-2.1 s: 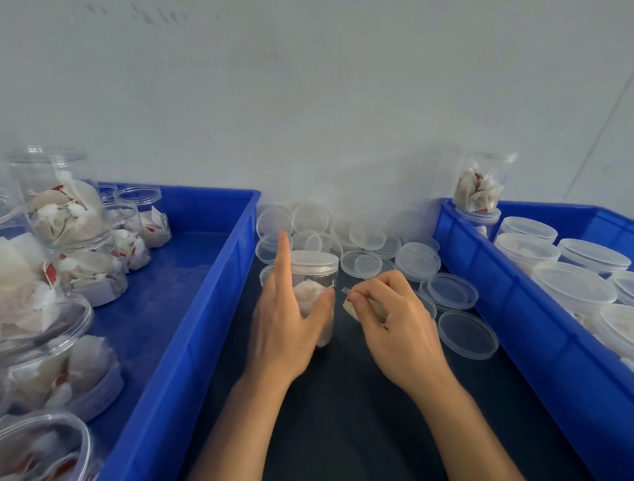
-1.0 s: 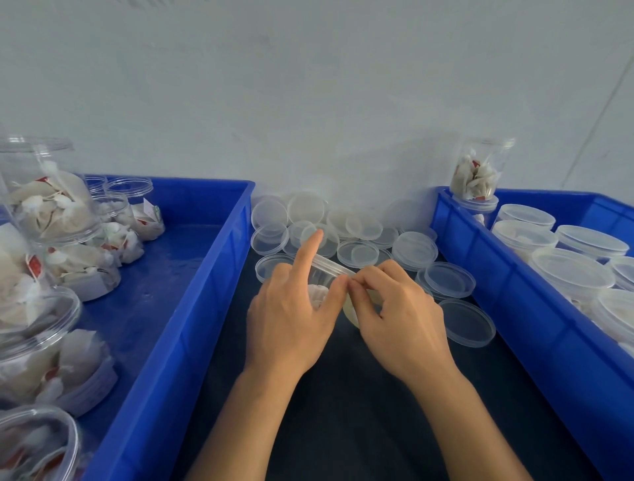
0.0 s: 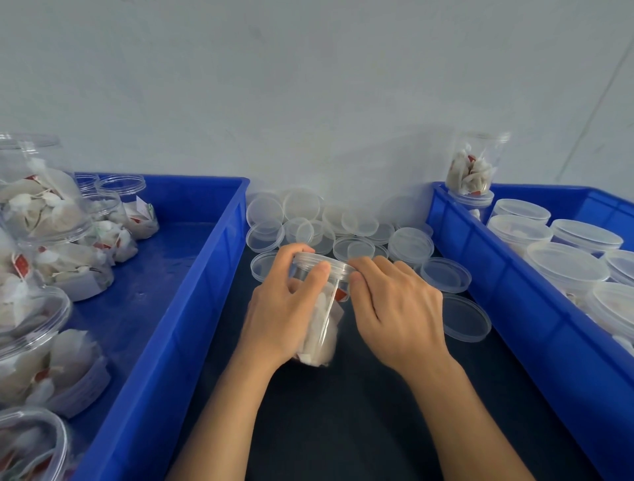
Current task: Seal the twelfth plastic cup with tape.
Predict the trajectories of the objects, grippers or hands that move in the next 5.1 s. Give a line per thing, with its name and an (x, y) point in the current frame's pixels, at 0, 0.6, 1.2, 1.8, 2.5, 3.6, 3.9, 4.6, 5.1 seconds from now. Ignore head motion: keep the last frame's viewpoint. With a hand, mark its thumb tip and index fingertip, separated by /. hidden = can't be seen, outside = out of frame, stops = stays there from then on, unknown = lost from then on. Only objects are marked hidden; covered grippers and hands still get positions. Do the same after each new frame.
lidded clear plastic cup of sachets: (317, 309) (310, 307) (302, 309) (307, 315) (306, 303) (313, 299) (318, 302) (301, 308) (309, 313)
left hand: (323, 266)/(318, 253) (336, 271)/(312, 263) (313, 258)/(305, 265) (305, 259)/(314, 275) (336, 265)/(315, 251) (339, 294)/(306, 244) (337, 296)/(311, 250) (318, 272)/(301, 263) (314, 272)/(313, 279)
right hand: (364, 269)/(355, 280) (354, 273)/(340, 264) (353, 278)/(340, 268) (352, 275)/(335, 259) (351, 276)/(336, 265) (357, 274)/(347, 262) (355, 276)/(342, 263) (354, 283)/(339, 270) (356, 281)/(340, 269)

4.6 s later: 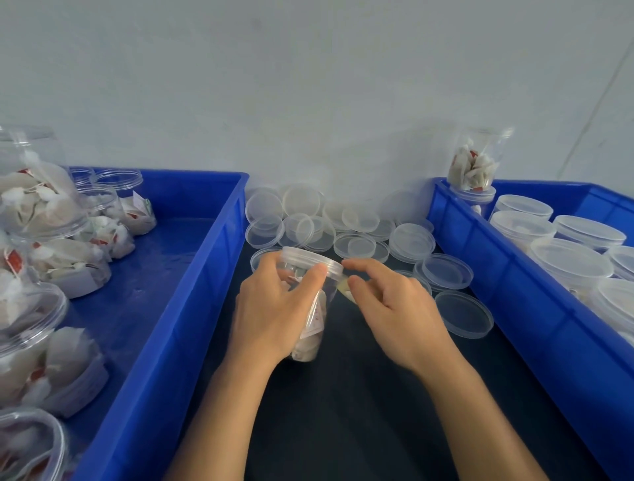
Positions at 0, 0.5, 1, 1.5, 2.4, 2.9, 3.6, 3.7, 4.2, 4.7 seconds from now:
roll of clear tape: (357, 292) (362, 298) (371, 295) (367, 289) (373, 297) hidden hidden hidden hidden (357, 285)
left hand: (321, 269)/(303, 259) (317, 269)/(315, 276) (329, 266)/(303, 262) (321, 256)/(300, 258) (315, 262)/(311, 258) (337, 266)/(304, 255) (316, 259)/(306, 260) (316, 258)/(308, 261) (338, 270)/(305, 264) (312, 253)/(295, 264)
right hand: (356, 279)/(342, 266) (359, 277)/(343, 265) (352, 275)/(339, 266) (355, 280)/(338, 257) (348, 283)/(334, 258) (358, 280)/(336, 259) (357, 274)/(339, 261) (356, 273)/(339, 259) (353, 272)/(336, 261) (343, 276)/(326, 253)

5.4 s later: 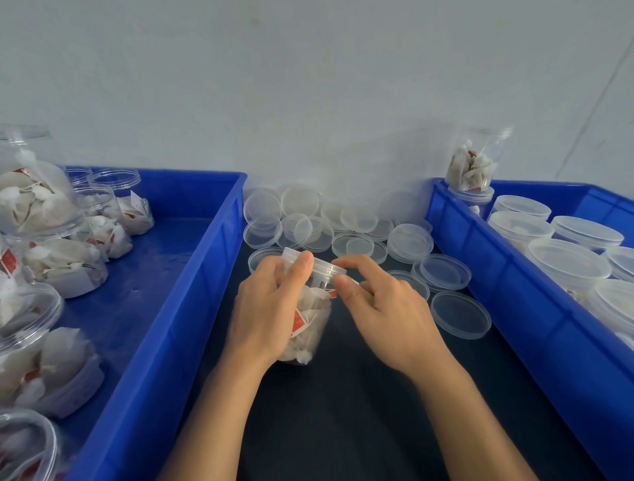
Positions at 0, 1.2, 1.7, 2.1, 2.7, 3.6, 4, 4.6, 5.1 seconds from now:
lidded clear plastic cup of sachets: (304, 306) (294, 300) (298, 306) (300, 300) (294, 300) (297, 301) (293, 295) (295, 301) (294, 301)
left hand: (304, 251)/(307, 275) (301, 254)/(290, 256) (296, 253)/(298, 266) (338, 271)/(296, 242) (304, 257)/(301, 251) (319, 269)/(292, 241) (320, 265)/(287, 226) (323, 279)/(300, 252) (323, 270)/(290, 257)
right hand: (342, 274)/(335, 265) (350, 276)/(334, 258) (344, 279)/(329, 261) (342, 278)/(332, 262) (337, 278)/(328, 262) (336, 281)/(332, 266) (347, 281)/(341, 265) (332, 283)/(336, 290) (329, 274)/(334, 282)

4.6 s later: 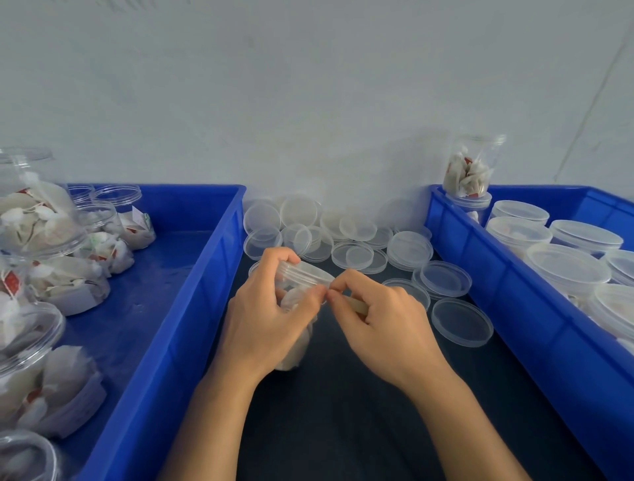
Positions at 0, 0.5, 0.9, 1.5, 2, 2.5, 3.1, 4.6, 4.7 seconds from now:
lidded clear plastic cup of sachets: (294, 313) (293, 313) (297, 303) (281, 292) (275, 284) stops
roll of clear tape: (362, 308) (356, 301) (364, 297) (378, 287) (367, 298) (367, 307) (370, 308) (363, 308) (355, 313)
left hand: (321, 291)/(298, 264) (321, 282)/(288, 270) (331, 276)/(292, 270) (307, 275)/(269, 262) (306, 270)/(281, 252) (340, 290)/(337, 287) (340, 293)/(340, 296) (298, 279)/(313, 270) (273, 278)/(275, 268)
right hand: (331, 295)/(335, 302) (327, 286)/(333, 293) (341, 279)/(346, 291) (366, 264)/(367, 276) (353, 282)/(352, 292) (374, 299)/(343, 294) (380, 294)/(356, 274) (353, 302)/(343, 287) (341, 305)/(332, 286)

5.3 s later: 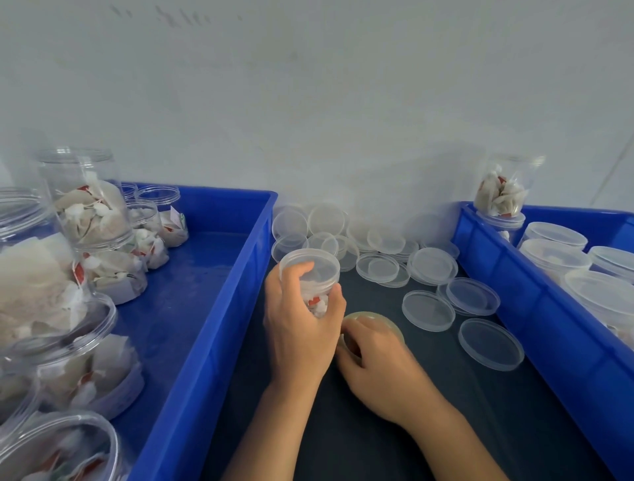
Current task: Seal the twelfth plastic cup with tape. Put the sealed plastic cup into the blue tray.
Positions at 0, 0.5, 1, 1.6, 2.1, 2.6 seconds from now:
lidded clear plastic cup of sachets: (309, 292) (311, 290) (313, 284) (460, 195) (574, 216) (569, 214)
left hand: (339, 286)/(313, 263) (345, 285)/(315, 266) (331, 283)/(301, 264) (467, 216)/(428, 174) (579, 217)/(553, 178) (560, 241)/(553, 200)
right hand: (337, 346)/(332, 355) (336, 280)/(323, 252) (299, 287)/(312, 265) (451, 178)/(461, 159) (573, 183)/(593, 166) (571, 187)/(596, 171)

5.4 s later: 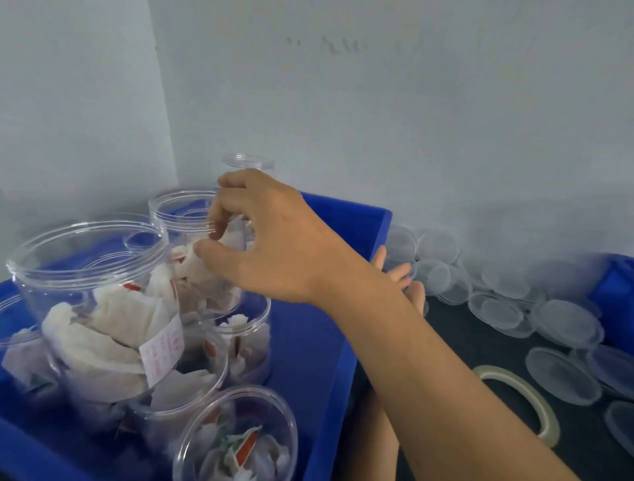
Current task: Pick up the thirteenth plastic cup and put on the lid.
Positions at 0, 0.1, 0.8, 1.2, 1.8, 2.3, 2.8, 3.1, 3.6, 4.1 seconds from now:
clear plastic cup of sachets: (199, 254) (211, 252) (463, 259) (429, 325) (416, 317) (437, 326) (464, 336) (462, 335) (459, 339) (456, 339)
round translucent plastic lid: (405, 305) (405, 305) (405, 305) (424, 298) (459, 286) (497, 273) (456, 301) (453, 300) (466, 312) (459, 312)
right hand: (206, 243)/(217, 238) (216, 243)/(231, 240) (473, 255)/(486, 256) (433, 325)/(435, 317) (425, 327)/(422, 329) (552, 272)/(530, 276) (505, 299)/(499, 330) (494, 292)/(477, 289) (459, 329)/(462, 284) (448, 334)/(453, 299)

